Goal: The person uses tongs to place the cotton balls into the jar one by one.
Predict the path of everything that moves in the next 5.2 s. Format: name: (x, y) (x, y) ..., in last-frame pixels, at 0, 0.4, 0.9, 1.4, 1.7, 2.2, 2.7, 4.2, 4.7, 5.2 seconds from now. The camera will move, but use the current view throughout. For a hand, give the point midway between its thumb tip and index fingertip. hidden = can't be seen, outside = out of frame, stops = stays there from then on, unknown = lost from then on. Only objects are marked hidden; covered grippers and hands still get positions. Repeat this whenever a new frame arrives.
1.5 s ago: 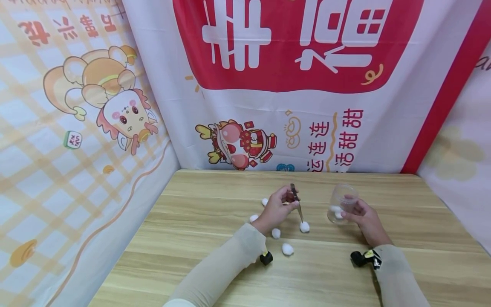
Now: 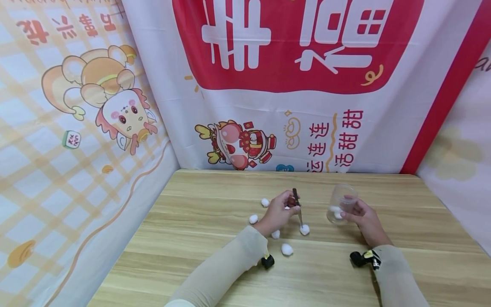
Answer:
metal tweezers: (298, 207) (297, 207) (297, 204) (295, 203) (297, 206) (298, 208) (296, 204) (300, 194) (302, 191) (304, 190)
white cotton ball: (305, 229) (304, 230) (302, 228) (300, 227) (299, 227) (300, 228) (299, 225) (303, 216) (306, 214) (309, 212)
left hand: (296, 203) (294, 203) (294, 200) (292, 198) (296, 202) (297, 204) (293, 202) (297, 191) (299, 189) (301, 187)

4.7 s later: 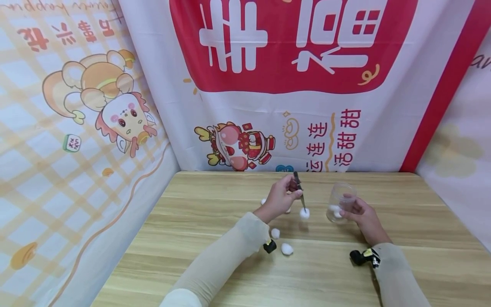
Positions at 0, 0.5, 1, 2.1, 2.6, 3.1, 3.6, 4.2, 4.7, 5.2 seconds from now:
metal tweezers: (300, 191) (302, 189) (303, 188) (306, 175) (314, 172) (319, 170) (324, 170) (329, 167) (331, 169) (332, 171)
white cotton ball: (305, 213) (307, 212) (307, 210) (311, 197) (319, 194) (325, 193) (331, 192) (337, 191) stops
left hand: (297, 188) (299, 187) (299, 185) (304, 172) (311, 169) (317, 168) (323, 167) (328, 165) stops

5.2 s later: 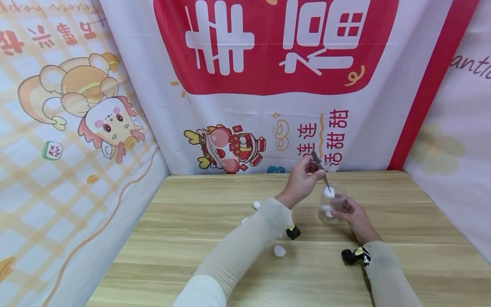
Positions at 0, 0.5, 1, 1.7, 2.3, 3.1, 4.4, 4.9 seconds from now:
metal tweezers: (321, 171) (323, 172) (326, 176) (324, 178) (319, 176) (312, 175) (296, 184) (293, 184)
white cotton ball: (329, 193) (329, 192) (329, 194) (324, 210) stops
left hand: (319, 167) (321, 168) (324, 173) (322, 175) (317, 172) (309, 171) (293, 179) (289, 179)

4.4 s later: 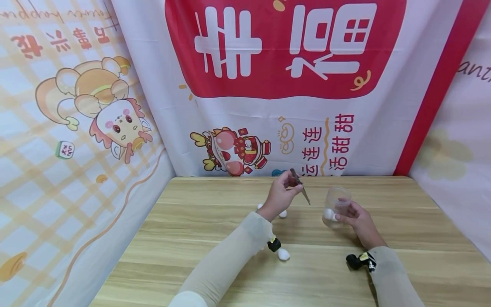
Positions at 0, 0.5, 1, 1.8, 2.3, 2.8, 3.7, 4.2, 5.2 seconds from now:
metal tweezers: (301, 187) (298, 187) (293, 191) (284, 194) (278, 194) (275, 196) stops
left hand: (298, 182) (294, 182) (290, 185) (281, 190) (276, 190) (273, 191) stops

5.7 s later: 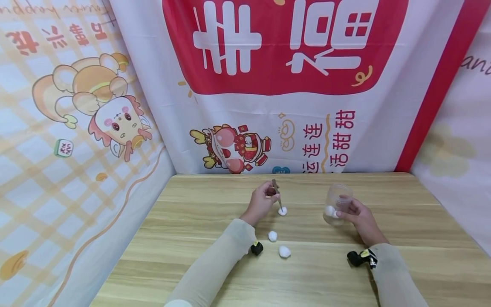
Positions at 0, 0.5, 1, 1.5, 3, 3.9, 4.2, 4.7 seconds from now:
metal tweezers: (278, 194) (276, 192) (276, 189) (280, 183) (302, 175) (312, 170) (319, 168) (323, 168)
white cotton ball: (282, 211) (283, 209) (283, 206) (289, 201) (311, 194) (324, 188) (331, 185) (333, 186)
left hand: (276, 191) (274, 189) (273, 185) (277, 180) (300, 172) (310, 166) (315, 164) (321, 165)

